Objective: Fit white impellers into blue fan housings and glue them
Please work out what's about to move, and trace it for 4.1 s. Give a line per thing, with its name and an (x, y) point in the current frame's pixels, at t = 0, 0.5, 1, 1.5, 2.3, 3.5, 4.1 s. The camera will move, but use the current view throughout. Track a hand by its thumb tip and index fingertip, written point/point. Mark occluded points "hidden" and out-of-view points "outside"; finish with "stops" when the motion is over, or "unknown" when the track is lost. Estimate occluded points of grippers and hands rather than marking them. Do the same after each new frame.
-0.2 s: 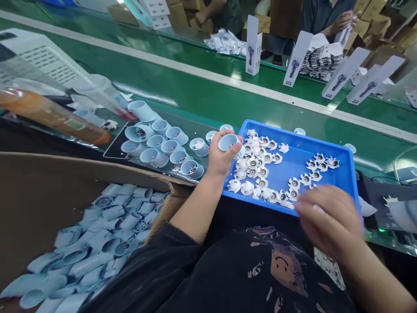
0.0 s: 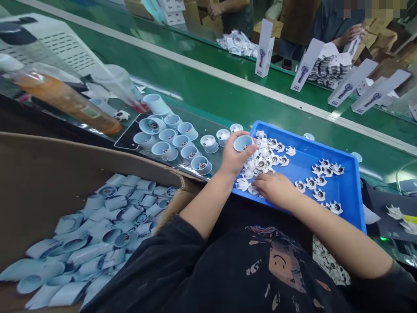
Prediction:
light blue fan housing: (244, 145) (251, 165) (276, 201) (244, 167) (223, 155) stops
white plastic impeller: (259, 186) (283, 183) (287, 201) (244, 165) (223, 153) stops
light blue fan housing: (201, 165) (201, 165) (201, 165) (201, 165) (202, 168) (209, 140) (252, 178)
left hand: (257, 147)/(247, 136) (259, 174)/(257, 153) (281, 205)/(287, 187) (251, 179)/(245, 155) (203, 171)/(206, 161) (211, 150)/(207, 147) (249, 186)/(251, 186)
right hand: (258, 189)/(256, 189) (277, 183)/(273, 180) (282, 202)/(279, 198) (324, 220)/(311, 218) (318, 223)/(310, 218) (309, 199)/(303, 191) (235, 126)/(237, 121)

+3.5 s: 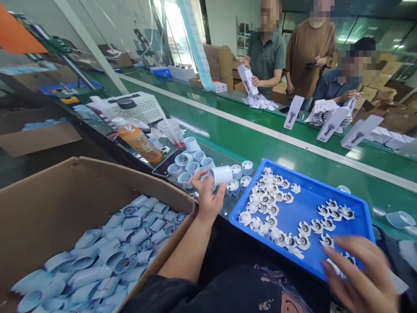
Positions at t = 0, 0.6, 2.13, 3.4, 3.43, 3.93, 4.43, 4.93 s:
light blue fan housing: (221, 176) (255, 212) (263, 210) (241, 207) (243, 209) (325, 259) (339, 282) (262, 204)
blue fan housing with white impeller: (247, 167) (247, 163) (332, 182) stops
blue fan housing with white impeller: (222, 177) (222, 177) (226, 162) (237, 151) stops
left hand: (222, 183)/(219, 180) (252, 221)/(254, 221) (268, 224)/(269, 219) (243, 218)/(245, 191) (246, 221)/(248, 193) (341, 294)/(336, 250) outside/(357, 278) (272, 213)/(265, 193)
right hand: (309, 242)/(301, 232) (246, 162)/(248, 158) (223, 163)/(224, 158) unknown

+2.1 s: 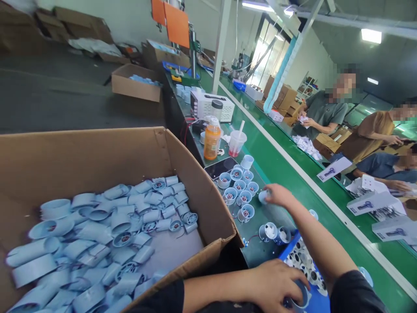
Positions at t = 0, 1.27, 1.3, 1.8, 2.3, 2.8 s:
light blue fan housing: (299, 295) (283, 280) (285, 285) outside outside (301, 286)
blue fan housing with white impeller: (265, 197) (273, 187) stops
left hand: outside/(298, 309) (285, 299)/(290, 256) (288, 307)/(292, 261) outside unknown

